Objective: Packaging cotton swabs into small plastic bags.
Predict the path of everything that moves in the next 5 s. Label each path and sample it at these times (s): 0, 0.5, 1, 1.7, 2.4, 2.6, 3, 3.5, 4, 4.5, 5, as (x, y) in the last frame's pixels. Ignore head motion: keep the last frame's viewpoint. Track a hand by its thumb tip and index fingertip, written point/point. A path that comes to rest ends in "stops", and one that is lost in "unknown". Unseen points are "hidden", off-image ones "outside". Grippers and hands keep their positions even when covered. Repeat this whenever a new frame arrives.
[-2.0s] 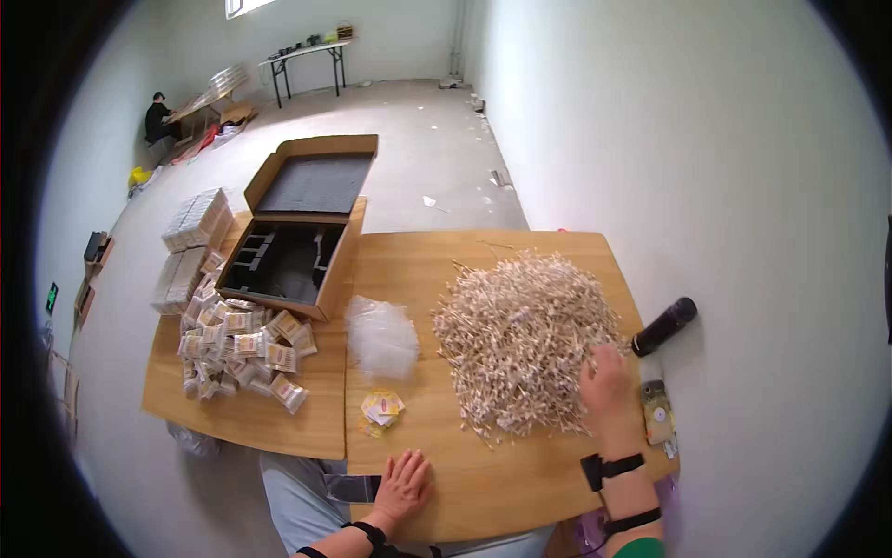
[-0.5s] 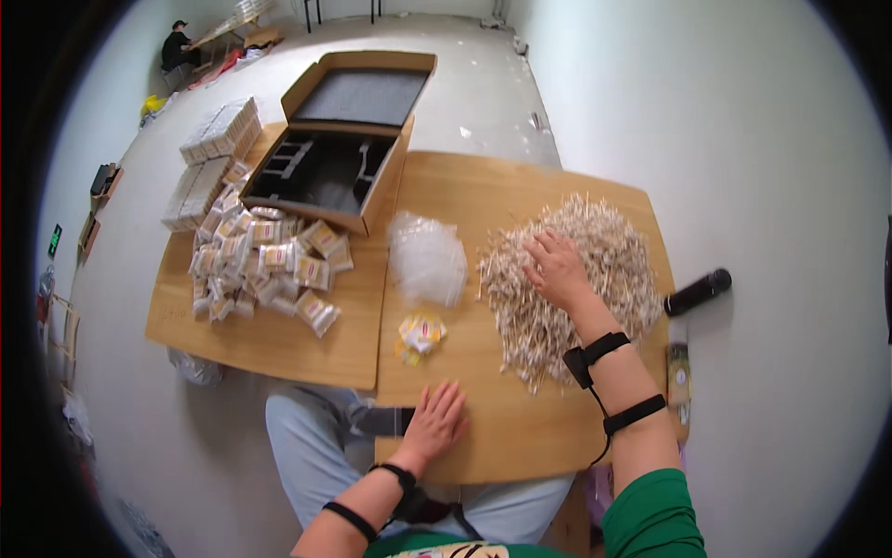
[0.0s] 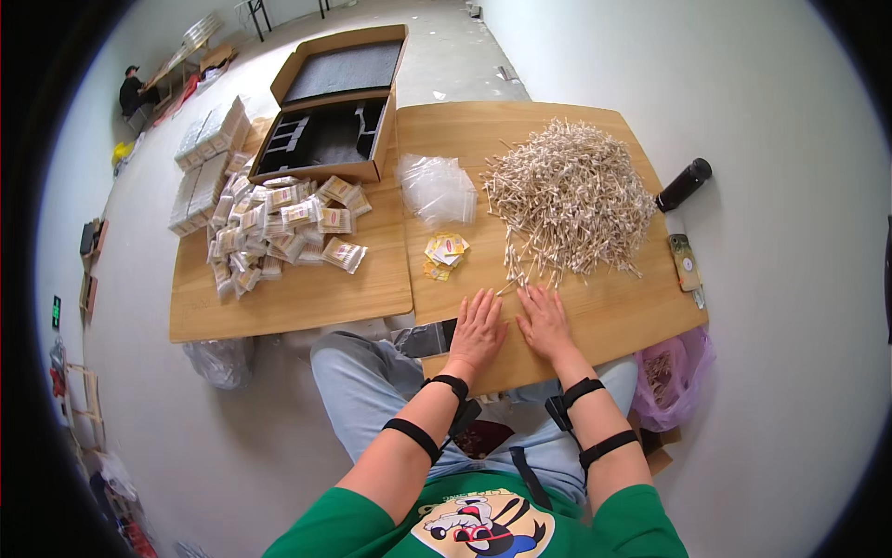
left hand: (504, 325)/(498, 299) (507, 321)/(498, 293) (501, 339)/(504, 328) (498, 338)/(499, 325) (500, 341)/(499, 332) (501, 341)/(498, 332) (506, 346)/(502, 337) (507, 344)/(504, 326) (499, 337)/(499, 320) (503, 340)/(510, 313) (511, 341)/(514, 315)
right hand: (520, 318)/(524, 289) (523, 313)/(529, 301) (538, 297)/(541, 296) (536, 317)/(543, 309) (600, 323)/(603, 322) (611, 300)/(616, 300) (541, 305)/(548, 304) (513, 301)/(523, 294) (527, 320)/(532, 317) (523, 326)/(527, 320) (523, 326)/(527, 325)

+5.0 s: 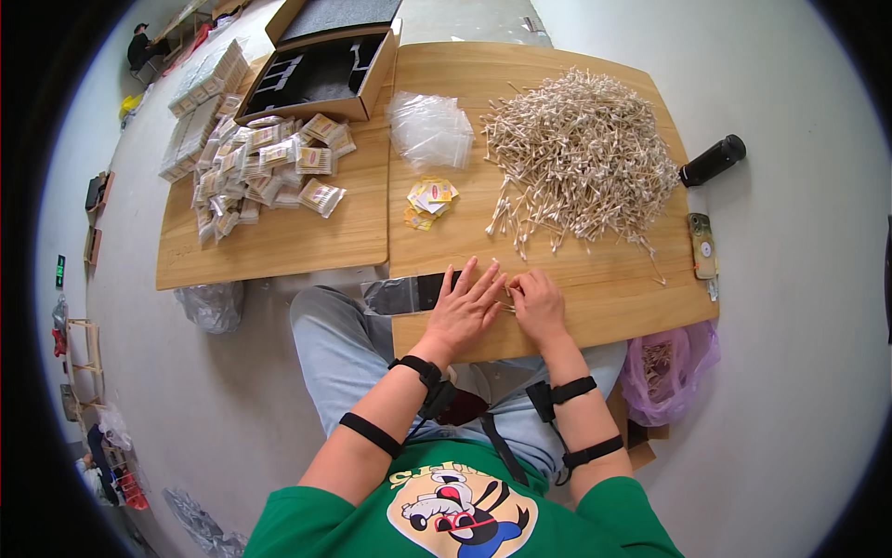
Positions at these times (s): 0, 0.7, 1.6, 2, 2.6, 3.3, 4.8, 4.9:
small bunch of cotton swabs: (505, 306) (507, 307) (501, 304) (500, 305) (503, 305) (502, 306) hidden (482, 297)
left hand: (496, 306)/(502, 276) (496, 306)/(499, 278) (489, 311)/(490, 289) (486, 311)/(488, 290) (488, 312)/(491, 297) (485, 302)/(485, 285) (452, 288)/(452, 271) (454, 287)/(454, 271)
right hand: (511, 291)/(516, 289) (530, 297)/(534, 295) (652, 278)/(660, 275) (665, 286)/(669, 285) (654, 266)/(659, 268) (507, 269)/(515, 268) (458, 267)/(463, 263) (477, 258)/(484, 257)

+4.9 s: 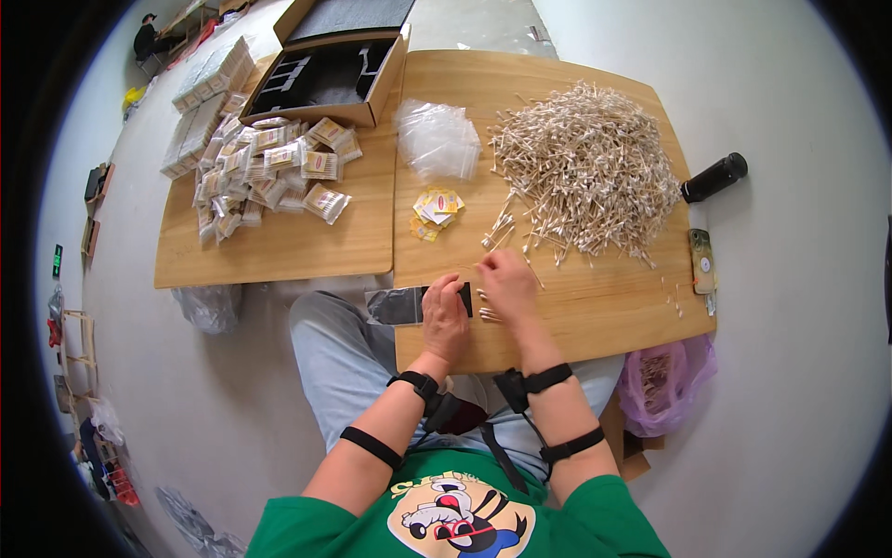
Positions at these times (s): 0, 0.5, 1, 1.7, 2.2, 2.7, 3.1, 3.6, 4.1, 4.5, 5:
small bunch of cotton swabs: (486, 308) (506, 312) stops
wooden cotton swab: hidden hidden (510, 264) (510, 264) (539, 275) (508, 292) hidden hidden hidden hidden hidden
left hand: (459, 297)/(460, 281) (494, 309)/(490, 284) (496, 311)/(491, 284) (492, 312)/(487, 281) (493, 315)/(488, 297) (499, 315)/(492, 284) (500, 319)/(496, 296) (492, 319)/(488, 296) (491, 317)/(487, 295) (492, 315)/(488, 294) (491, 309)/(487, 290)
right hand: (483, 268)/(490, 268) (506, 265)/(519, 257) (531, 290)/(538, 291) (648, 291)/(654, 290) (546, 285)/(548, 277) (524, 250)/(534, 249) (553, 288)/(558, 287) (654, 302)/(660, 300) (671, 286)/(677, 282) (490, 250)/(494, 236) (527, 277)/(529, 273)

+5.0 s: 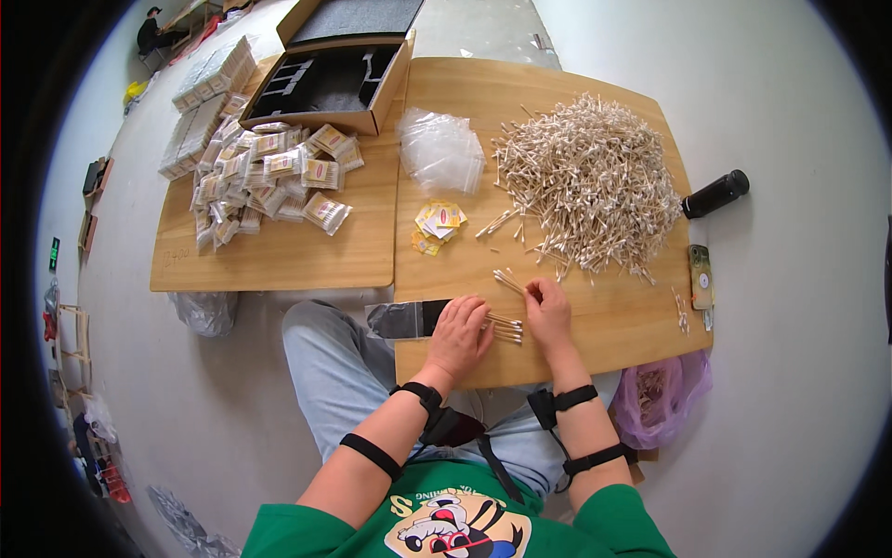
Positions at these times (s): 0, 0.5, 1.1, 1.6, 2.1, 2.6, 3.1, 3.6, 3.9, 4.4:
wooden cotton swab: hidden hidden hidden hidden hidden (494, 279) (496, 284) (511, 293) (607, 306) hidden
left hand: (491, 325)/(487, 306) (488, 324)/(485, 305) (495, 323)/(489, 296) (496, 324)/(489, 300) (493, 319)/(484, 287) stops
right hand: (527, 293)/(529, 289) (534, 284)/(535, 274) (494, 256)/(500, 248) (504, 229)/(502, 225) (521, 281)/(522, 276) (509, 267)/(509, 263) (513, 283)/(514, 279) (528, 297)/(530, 296) (611, 316)/(614, 314) (619, 294)/(622, 285)

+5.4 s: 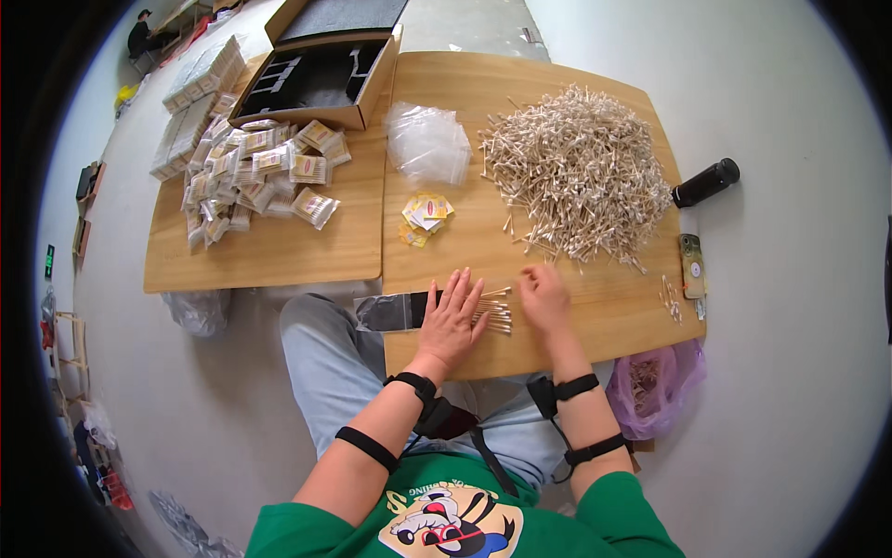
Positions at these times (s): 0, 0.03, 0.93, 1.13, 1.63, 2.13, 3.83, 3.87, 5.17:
right hand: (516, 284)/(522, 278) (524, 278)/(530, 273) (473, 264)/(477, 256) (472, 263)/(478, 258) (496, 261)/(504, 257) (535, 253)/(541, 251) (497, 245)/(512, 245) (497, 244)/(512, 243) (661, 295)/(666, 288)

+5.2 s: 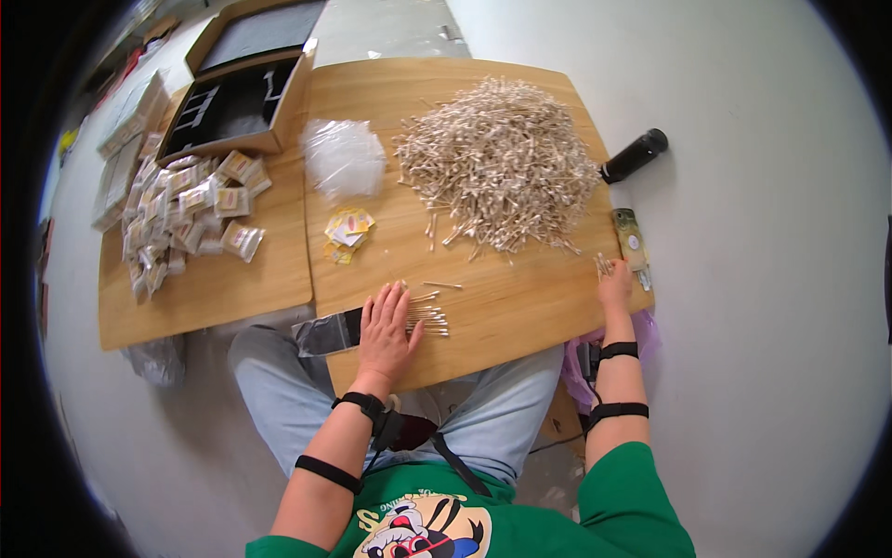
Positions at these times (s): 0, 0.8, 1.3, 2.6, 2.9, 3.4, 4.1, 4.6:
right hand: (604, 274)/(609, 265) (410, 264)/(417, 259) (438, 290)/(444, 286) (432, 332)/(446, 289) (436, 329)/(453, 287) (429, 322)/(430, 286) (449, 314)/(450, 306) (437, 305)/(437, 303)

